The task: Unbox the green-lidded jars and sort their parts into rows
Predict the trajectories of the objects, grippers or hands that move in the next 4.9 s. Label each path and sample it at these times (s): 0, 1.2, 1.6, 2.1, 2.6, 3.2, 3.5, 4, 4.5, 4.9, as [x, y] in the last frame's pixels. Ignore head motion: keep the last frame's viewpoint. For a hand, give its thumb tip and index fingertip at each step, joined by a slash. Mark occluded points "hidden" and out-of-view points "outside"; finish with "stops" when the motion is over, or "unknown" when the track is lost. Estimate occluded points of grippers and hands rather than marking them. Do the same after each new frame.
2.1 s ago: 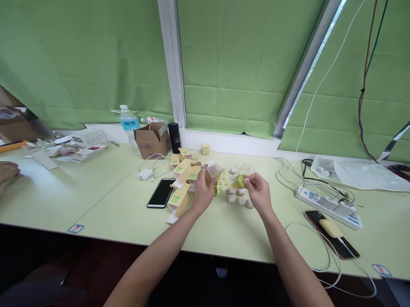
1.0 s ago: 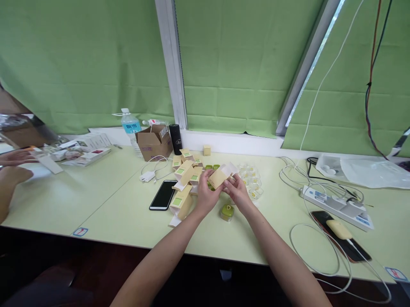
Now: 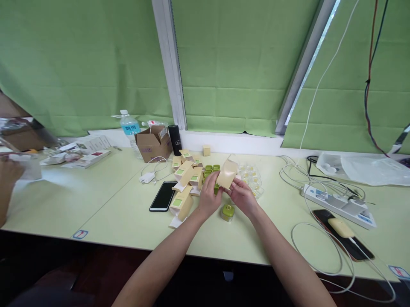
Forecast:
small yellow carton: [227, 174] [230, 175] [229, 176] [229, 177] [234, 173] [232, 178] [232, 180] [225, 176] [230, 151] [225, 156]
left hand: [222, 186]/[220, 171] [224, 186]/[219, 172] [225, 186]/[219, 175] [225, 191]/[218, 178] [225, 187]/[221, 177] [222, 186]/[221, 176] [229, 187]/[221, 175] [221, 178]/[216, 182] [219, 181]/[217, 180] [216, 186]/[218, 182]
right hand: [231, 183]/[224, 177] [232, 181]/[229, 175] [231, 181]/[230, 172] [231, 179]/[232, 172] [236, 177]/[236, 173] [233, 177]/[232, 174] [231, 179]/[231, 176] [228, 180]/[228, 178] [234, 154]/[236, 153] [244, 157]/[242, 155]

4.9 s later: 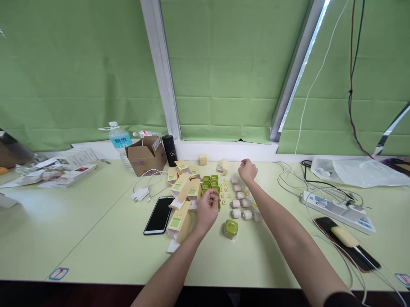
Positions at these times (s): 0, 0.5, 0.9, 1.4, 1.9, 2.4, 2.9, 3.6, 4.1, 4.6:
green square lid: [231, 227] [231, 225] [231, 224] [231, 222] [245, 219] [238, 244] [234, 252] [240, 220] [227, 194] [221, 199]
clear plastic jar: [231, 235] [231, 233] [230, 232] [228, 227] [227, 221] [228, 187] [272, 207] [270, 211] stops
pale pink cylindrical insert: hidden hidden hidden hidden hidden hidden hidden [238, 228] [228, 196] [226, 199]
small yellow pull ring: hidden [231, 223] [231, 217] [238, 214] [246, 211] [238, 234] [234, 244] hidden hidden hidden
left hand: [217, 200]/[219, 195] [228, 233]/[236, 218] [230, 237]/[234, 223] [231, 237]/[232, 221] [227, 231]/[230, 216] [232, 193]/[232, 181] [273, 216]/[273, 204] [239, 194]/[244, 187] [232, 202]/[228, 188] [229, 203]/[220, 192]
right hand: [242, 165]/[240, 163] [243, 199]/[240, 198] [234, 215]/[235, 218] [236, 216]/[236, 220] [245, 213]/[250, 216] [234, 237]/[241, 237] [230, 250]/[236, 247] [241, 214]/[242, 216] [229, 193]/[227, 194] [226, 203]/[223, 194]

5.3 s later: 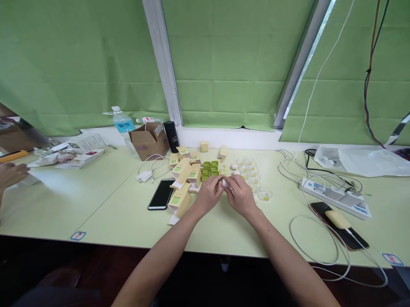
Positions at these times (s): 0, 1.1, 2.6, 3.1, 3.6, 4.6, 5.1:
green square lid: [220, 184] [213, 172] [214, 171] [223, 181] [225, 183] [216, 172] [213, 173]
pale pink cylindrical insert: [225, 182] [230, 185] [222, 202] stops
small yellow pull ring: hidden hidden hidden [227, 177] [230, 179] [238, 177] [227, 183]
left hand: [220, 182]/[226, 178] [215, 176]/[212, 166] [216, 177]/[213, 166] [226, 186]/[226, 175] [226, 188]/[229, 177] [217, 178]/[214, 167] [215, 178]/[212, 167]
right hand: [225, 186]/[221, 178] [228, 188]/[229, 183] [237, 191]/[234, 190] [232, 181]/[226, 181] [230, 181]/[226, 184] [239, 176]/[238, 178] [231, 182]/[227, 184]

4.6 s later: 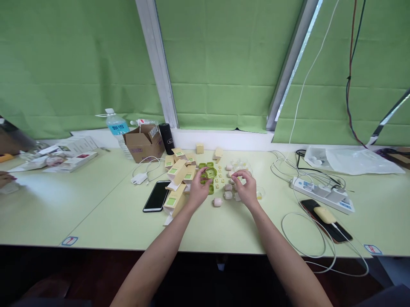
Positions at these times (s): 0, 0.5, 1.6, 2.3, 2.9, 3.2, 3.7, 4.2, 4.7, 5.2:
green square lid: [211, 173] [208, 174] [200, 186] stops
small yellow pull ring: [232, 177] [222, 183] hidden hidden hidden hidden hidden hidden hidden hidden
left hand: [211, 179]/[209, 168] [210, 179]/[207, 168] [196, 189]/[201, 182] [192, 192]/[196, 189] [191, 182]/[199, 176] [196, 171]/[204, 170] [186, 155]/[193, 151] [193, 155]/[197, 149] [204, 154]/[202, 149] [205, 152]/[203, 150]
right hand: [233, 176]/[232, 178] [226, 182]/[222, 184] [244, 188]/[240, 190] [242, 190]/[238, 192] [242, 189]/[238, 192] [243, 188]/[239, 191] [247, 188]/[245, 192] [224, 213]/[230, 221] [222, 217]/[228, 224] [223, 213]/[229, 220]

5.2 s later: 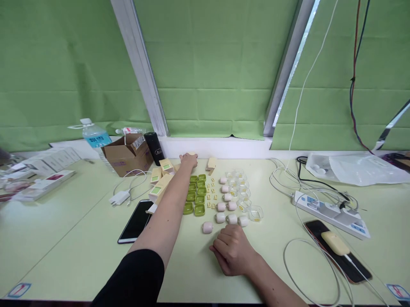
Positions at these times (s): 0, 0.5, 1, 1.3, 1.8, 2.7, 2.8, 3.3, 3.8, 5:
small yellow carton: [192, 157] [196, 159] [197, 195] [208, 190] [210, 202] [212, 203] [211, 203] [211, 202] [209, 204] [207, 198]
left hand: [198, 163]/[196, 159] [202, 163]/[200, 156] [198, 196]/[187, 179] [206, 199]/[204, 181] [206, 210]/[211, 195] [206, 211]/[213, 202] [206, 210]/[212, 199] [204, 208]/[209, 195] [205, 209]/[216, 199] [200, 206]/[210, 192]
right hand: [214, 247]/[221, 257] [225, 230]/[230, 240] [239, 210]/[238, 221] [226, 196]/[225, 189] [212, 206]/[216, 191] [234, 204]/[218, 201] [234, 205]/[218, 199] [226, 208]/[220, 210] [221, 203]/[215, 206] [236, 199]/[239, 202]

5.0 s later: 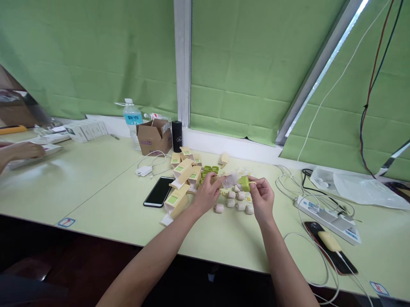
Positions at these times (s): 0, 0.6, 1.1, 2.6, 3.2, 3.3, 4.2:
clear jar with green lid: [243, 182] [231, 197] [233, 195] [248, 215] [248, 215] [249, 216] [254, 215]
left hand: [214, 188]/[225, 178] [215, 188]/[228, 180] [213, 186]/[222, 176] [213, 186]/[218, 172] [215, 186]/[218, 172] [217, 186]/[217, 172] [222, 185]/[214, 168]
right hand: [251, 183]/[252, 187] [239, 194]/[237, 198] [239, 191]/[239, 195] [254, 211]/[251, 213] [254, 211]/[250, 213] [256, 212]/[252, 212] [234, 172]/[224, 169]

